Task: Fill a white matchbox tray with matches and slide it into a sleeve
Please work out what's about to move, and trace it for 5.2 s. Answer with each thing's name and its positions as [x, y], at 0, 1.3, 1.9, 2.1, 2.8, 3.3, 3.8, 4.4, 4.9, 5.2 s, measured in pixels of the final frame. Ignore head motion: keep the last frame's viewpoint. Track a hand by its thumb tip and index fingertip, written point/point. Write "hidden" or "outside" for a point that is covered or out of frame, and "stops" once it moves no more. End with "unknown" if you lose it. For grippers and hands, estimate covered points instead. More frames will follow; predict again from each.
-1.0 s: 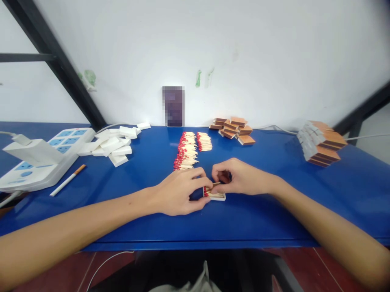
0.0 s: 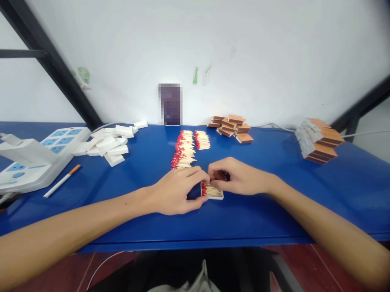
right hand: [216, 185]/[218, 187] [218, 188]/[218, 190] [210, 200]/[218, 193] [212, 194]/[219, 191] [212, 191]/[220, 190] [210, 165]/[204, 146] [204, 169]/[199, 149] [206, 169]/[198, 151] [205, 169]/[198, 151] [206, 169]/[200, 154]

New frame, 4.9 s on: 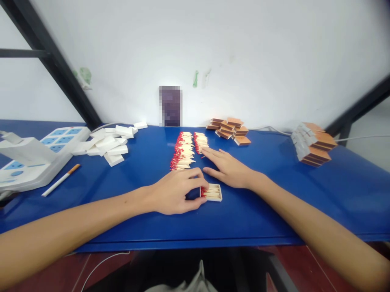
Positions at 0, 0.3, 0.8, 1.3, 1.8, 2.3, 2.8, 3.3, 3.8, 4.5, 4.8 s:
small bunch of red-tipped matches: hidden [202, 154] [205, 157] [207, 159] [208, 160] stops
right hand: [204, 170]/[197, 152] [205, 170]/[199, 155] [208, 167]/[203, 156] [211, 163]/[205, 161] [216, 162]/[205, 160] [214, 162]/[205, 161] [220, 159]/[213, 155] [217, 160]/[213, 158] [216, 160]/[211, 159] [213, 164]/[203, 158] [213, 165]/[205, 159]

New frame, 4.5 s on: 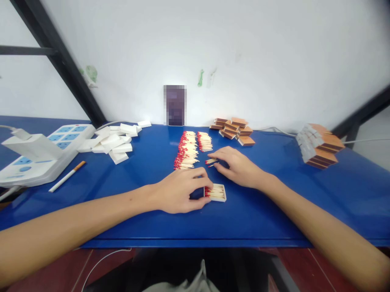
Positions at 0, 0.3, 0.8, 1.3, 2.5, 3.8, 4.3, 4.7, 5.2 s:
small bunch of red-tipped matches: [212, 161] [212, 162] [212, 164] [213, 166] [215, 164] [221, 164] [219, 167] [213, 184] [210, 185]
left hand: [210, 200]/[211, 193] [209, 200]/[210, 193] [210, 200]/[210, 192] [208, 200]/[211, 192] [209, 200]/[211, 192] [209, 199]/[204, 192] [207, 193]/[199, 185] stops
right hand: [217, 164]/[207, 158] [216, 164]/[209, 159] [216, 165]/[208, 162] [213, 166]/[209, 166] [217, 164]/[213, 166] [225, 167]/[219, 163] [220, 171]/[218, 164] [216, 189]/[211, 184] [211, 191]/[213, 190]

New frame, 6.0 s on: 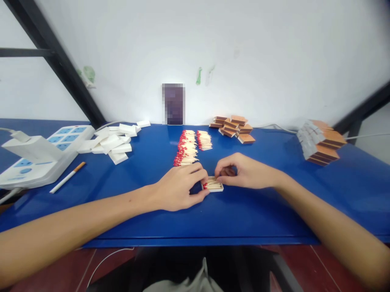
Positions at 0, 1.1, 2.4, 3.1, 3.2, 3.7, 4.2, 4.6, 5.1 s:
orange matchbox sleeve: [246, 139] [246, 139] [246, 139] [238, 146] [236, 146] [239, 149] [233, 172] [237, 190] [232, 186]
left hand: [207, 191]/[203, 186] [208, 191]/[210, 180] [207, 193]/[212, 185] [208, 192]/[214, 180] [208, 191]/[212, 180] [208, 188]/[213, 179] [206, 190]/[216, 180] [205, 191]/[219, 189] [207, 192]/[216, 188]
right hand: [218, 182]/[218, 184] [214, 189]/[222, 185] [213, 183]/[222, 181] [234, 153]/[230, 146] [228, 157]/[224, 145] [236, 154]/[230, 141] [231, 181]/[215, 167] [229, 199]/[206, 171] [225, 198]/[204, 170]

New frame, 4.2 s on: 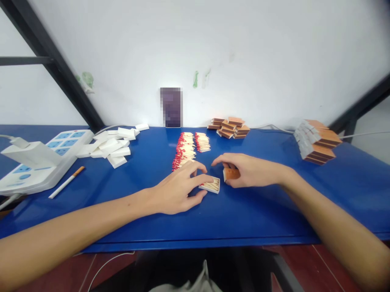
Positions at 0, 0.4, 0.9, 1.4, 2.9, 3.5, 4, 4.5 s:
orange matchbox sleeve: [231, 174] [234, 191] [229, 188] [227, 183] [223, 176] [213, 183] [220, 181] [295, 151]
left hand: [205, 191]/[214, 182] [204, 192]/[217, 190] [205, 194]/[215, 190] [206, 197]/[215, 188] [205, 195]/[215, 186] [205, 194]/[217, 189] [204, 194]/[215, 199] [172, 149]/[181, 145]
right hand: [230, 182]/[213, 169] [228, 201]/[204, 173] [223, 200]/[202, 171] [223, 196]/[204, 172] [223, 191]/[219, 172] [209, 199]/[213, 187] [209, 200]/[208, 187] [287, 157]/[282, 146]

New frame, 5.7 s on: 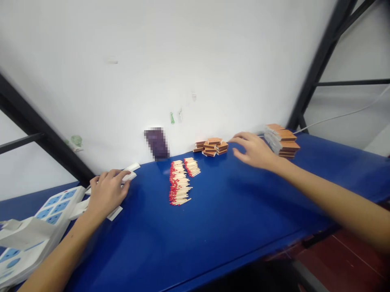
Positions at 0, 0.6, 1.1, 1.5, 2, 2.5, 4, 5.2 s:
empty white matchbox tray: [129, 177] [162, 186] [195, 229] [182, 234] stops
orange matchbox sleeve: hidden [212, 143] [210, 171] stops
left hand: [128, 178]/[130, 174] [159, 193]/[166, 184] [187, 222]/[181, 233] [176, 225]/[173, 231] [166, 199]/[158, 210] [168, 203]/[167, 206] [172, 204]/[168, 207] [172, 202]/[169, 206]
right hand: [234, 148]/[227, 143] [214, 147]/[209, 143] [209, 172]/[201, 166] [191, 203]/[196, 205] [195, 202]/[197, 205] [193, 206]/[196, 209] [191, 209]/[181, 210] [191, 209]/[180, 210]

